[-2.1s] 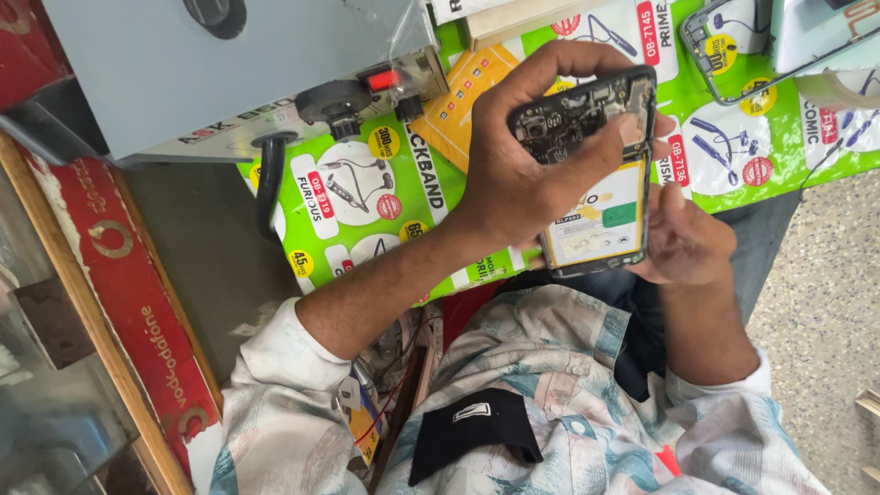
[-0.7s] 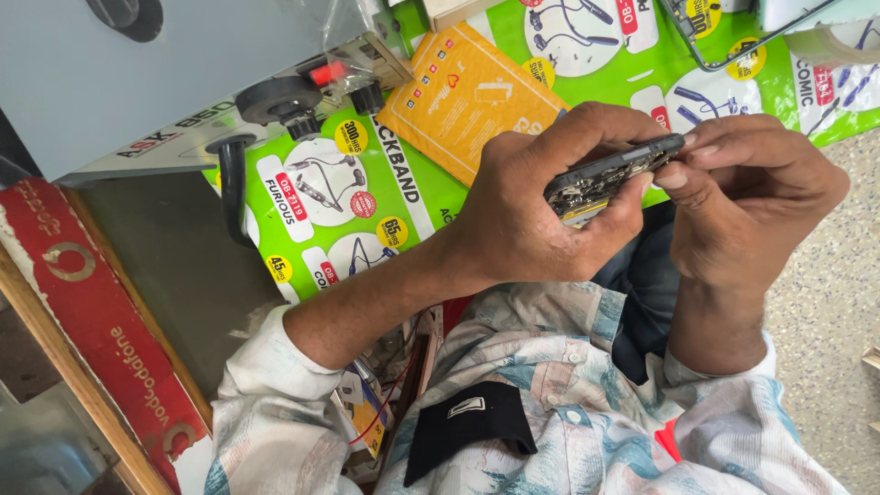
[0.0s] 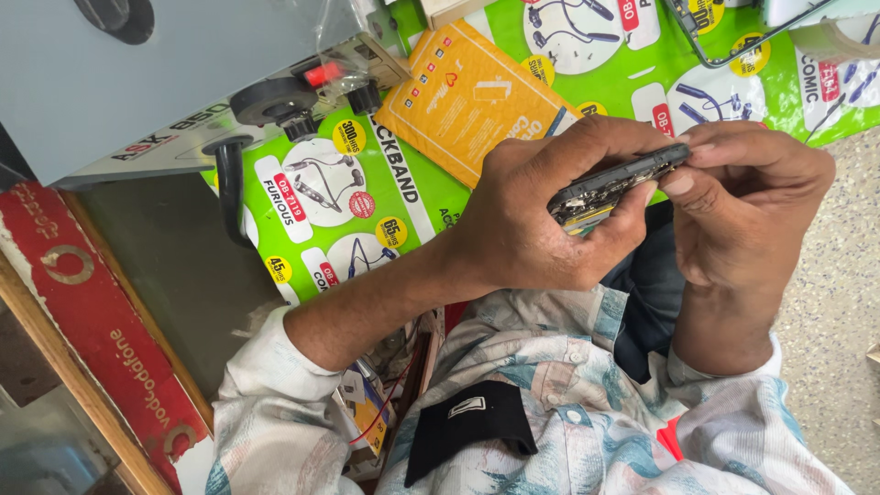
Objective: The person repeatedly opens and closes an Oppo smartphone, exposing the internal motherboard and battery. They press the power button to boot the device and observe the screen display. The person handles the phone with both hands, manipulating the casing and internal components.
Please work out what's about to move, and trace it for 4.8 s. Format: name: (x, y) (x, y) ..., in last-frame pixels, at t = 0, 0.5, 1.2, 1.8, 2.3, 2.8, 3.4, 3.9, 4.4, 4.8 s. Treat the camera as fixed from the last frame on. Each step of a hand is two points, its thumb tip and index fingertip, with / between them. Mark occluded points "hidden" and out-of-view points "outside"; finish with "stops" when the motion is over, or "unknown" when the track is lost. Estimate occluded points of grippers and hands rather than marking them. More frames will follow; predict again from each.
black Oppo smartphone with exposed internals: (613, 190) (611, 191) (617, 198) (609, 193) (603, 198) (601, 200) (626, 259) (635, 279) (641, 278) (642, 274)
left hand: (646, 195)/(655, 141) (644, 196)/(658, 143) (652, 196)/(669, 151) (646, 198)/(653, 149) (641, 193)/(642, 161) (635, 200)/(641, 158) (613, 282)/(682, 210) (598, 285)/(686, 227) (629, 285)/(693, 246) (627, 274)/(697, 232)
right hand: (672, 176)/(698, 160) (673, 178)/(691, 159) (672, 187)/(692, 168) (680, 183)/(697, 158) (669, 162)/(675, 152) (651, 198)/(675, 160) (644, 283)/(663, 219) (660, 296)/(654, 239) (657, 295)/(670, 224) (643, 282)/(661, 225)

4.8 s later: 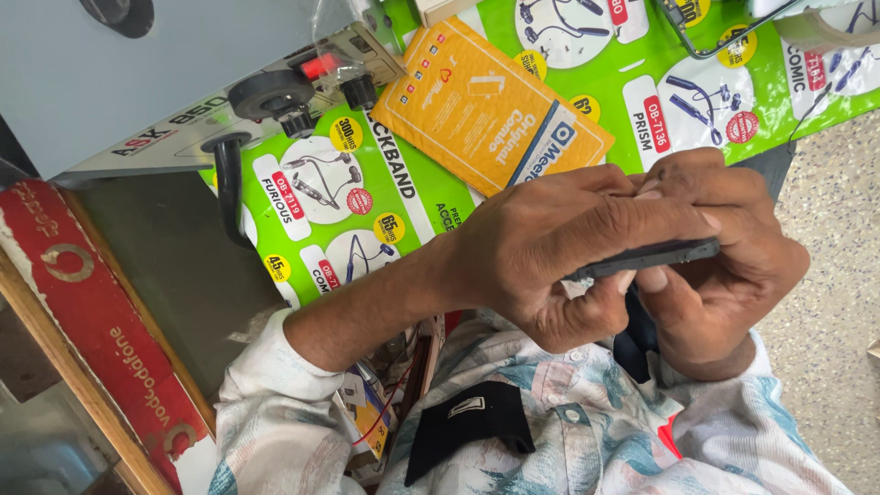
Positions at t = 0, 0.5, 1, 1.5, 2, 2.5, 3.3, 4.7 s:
black Oppo smartphone with exposed internals: (637, 258) (555, 164) (571, 205) (650, 124) (648, 143) (655, 187) (568, 45) (608, 51)
left hand: (622, 259)/(688, 213) (538, 96)/(550, 53) (592, 140)/(604, 69) (661, 230)/(721, 137) (637, 208)/(718, 157) (622, 268)/(730, 202) (510, 43)/(590, 3) (586, 121)/(701, 65)
right hand: (638, 267)/(654, 212) (625, 203)/(614, 105) (628, 172)/(641, 130) (708, 139)/(769, 117) (708, 177)/(766, 160) (693, 264)/(749, 237) (649, 149)/(702, 82) (639, 180)/(726, 52)

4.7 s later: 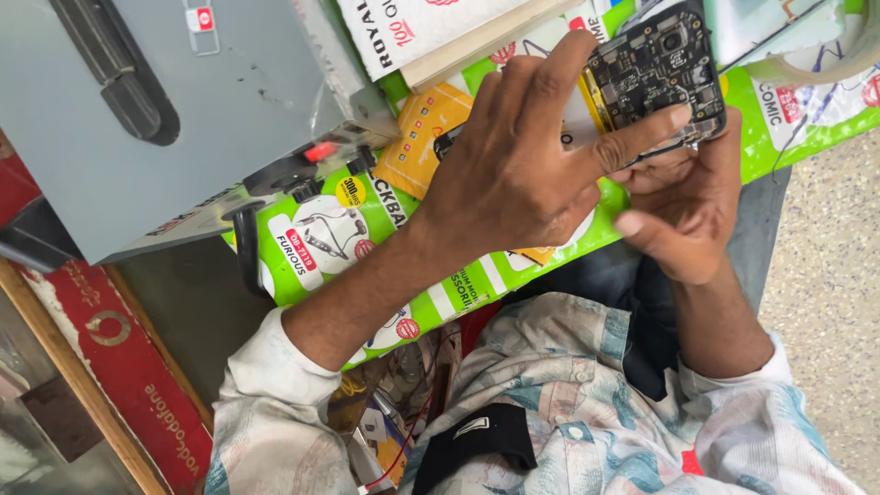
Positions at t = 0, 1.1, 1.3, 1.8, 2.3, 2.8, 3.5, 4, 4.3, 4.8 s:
black Oppo smartphone with exposed internals: (584, 104) (589, 120) (589, 121) (585, 120) stops
left hand: (572, 167)/(665, 120) (588, 156)/(666, 128) (592, 160)/(655, 135) (593, 163)/(663, 127) (589, 161)/(656, 132) (587, 166)/(661, 133) stops
right hand: (627, 218)/(696, 98) (709, 149)/(668, 130) (713, 152)/(669, 138) (701, 162)/(666, 138) (693, 165)/(663, 131) (699, 166)/(667, 142) (703, 161)/(668, 138) (695, 165)/(666, 138) (692, 163)/(665, 140) (689, 163)/(665, 147)

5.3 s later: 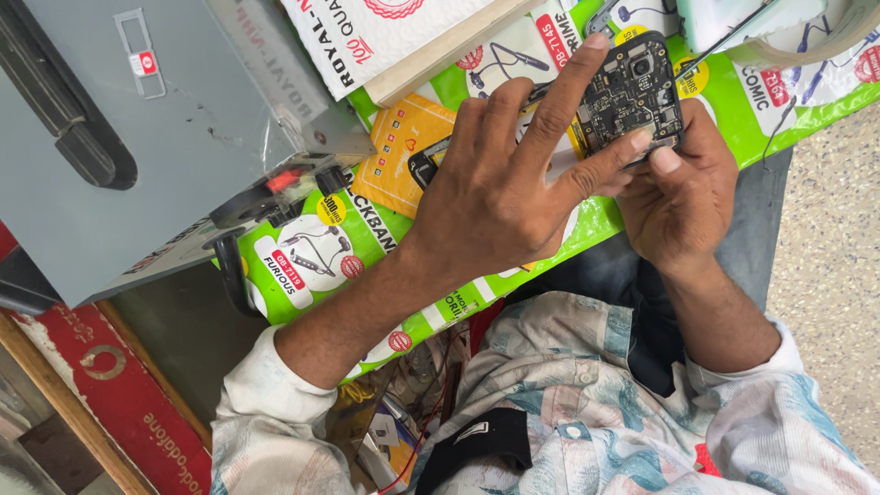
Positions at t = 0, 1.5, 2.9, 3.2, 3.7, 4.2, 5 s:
black Oppo smartphone with exposed internals: (555, 122) (556, 129) (560, 142) (560, 137) (558, 136) stops
right hand: (672, 155)/(641, 124) (682, 159)/(646, 124) (683, 159)/(658, 116) (686, 160)/(655, 140) (682, 157)/(652, 150) (679, 158)/(645, 146) (680, 162)/(643, 136)

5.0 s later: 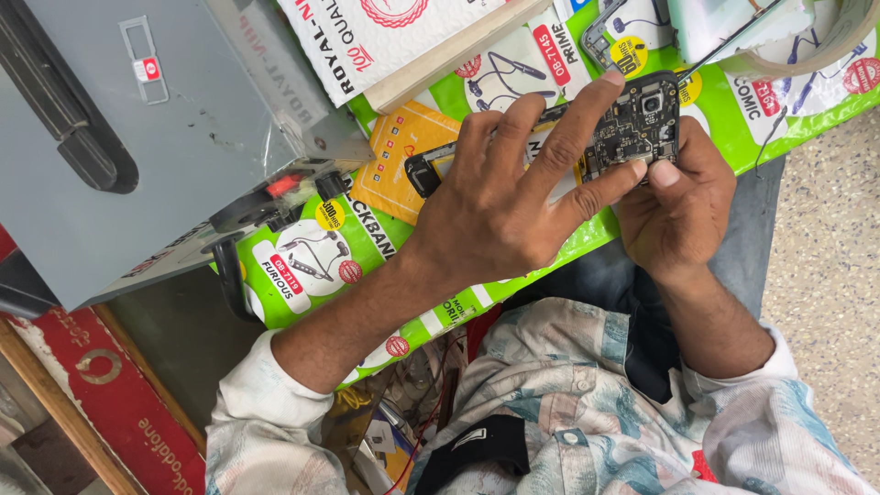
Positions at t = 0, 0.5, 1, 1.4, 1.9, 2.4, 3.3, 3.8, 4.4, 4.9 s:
black Oppo smartphone with exposed internals: (550, 144) (558, 160) (555, 158) (554, 155) (557, 150) (554, 162) (546, 149) (561, 149) (539, 148) (531, 146)
left hand: (581, 183)/(626, 152) (595, 199)/(627, 164) (591, 197)/(630, 162) (591, 197)/(631, 160) (573, 191)/(640, 157) (545, 210)/(613, 157) (546, 202)/(619, 143) (508, 213)/(572, 76) (472, 199)/(586, 50) (493, 175)/(582, 55)
right hand: (675, 169)/(639, 144) (677, 147)/(637, 132) (686, 161)/(638, 123) (659, 192)/(634, 127) (655, 204)/(633, 147) (619, 189)/(612, 160) (624, 179)/(614, 161) (681, 166)/(670, 123) (670, 137)/(689, 87) (695, 144)/(717, 90)

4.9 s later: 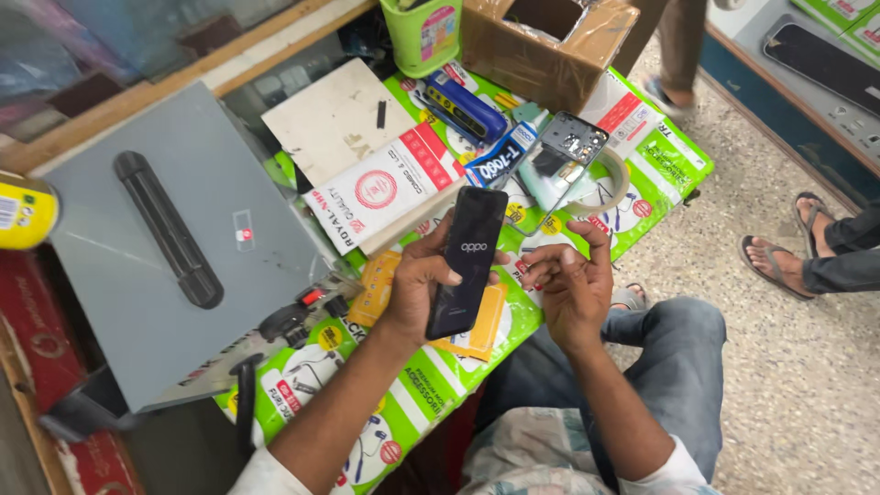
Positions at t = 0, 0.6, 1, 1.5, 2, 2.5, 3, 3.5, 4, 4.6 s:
black Oppo smartphone with exposed internals: (467, 261) (465, 257) (467, 256) (462, 246) (470, 262) (485, 279) (480, 281) (484, 316) stops
left hand: (447, 280)/(485, 211) (447, 278)/(478, 208) (442, 278)/(481, 207) (424, 283)/(473, 214) (430, 313)/(472, 229) (431, 331)/(470, 260) (420, 331)/(474, 279) (420, 350)/(486, 310) (423, 354)/(486, 314) (431, 357)/(492, 313)
right hand: (568, 252)/(570, 223) (564, 253)/(567, 224) (565, 244)/(568, 219) (532, 263)/(545, 226) (468, 356)/(556, 239) (463, 345)/(546, 245) (476, 343)/(562, 241) (512, 305)/(521, 281) (512, 320)/(523, 287) (516, 315)/(527, 291)

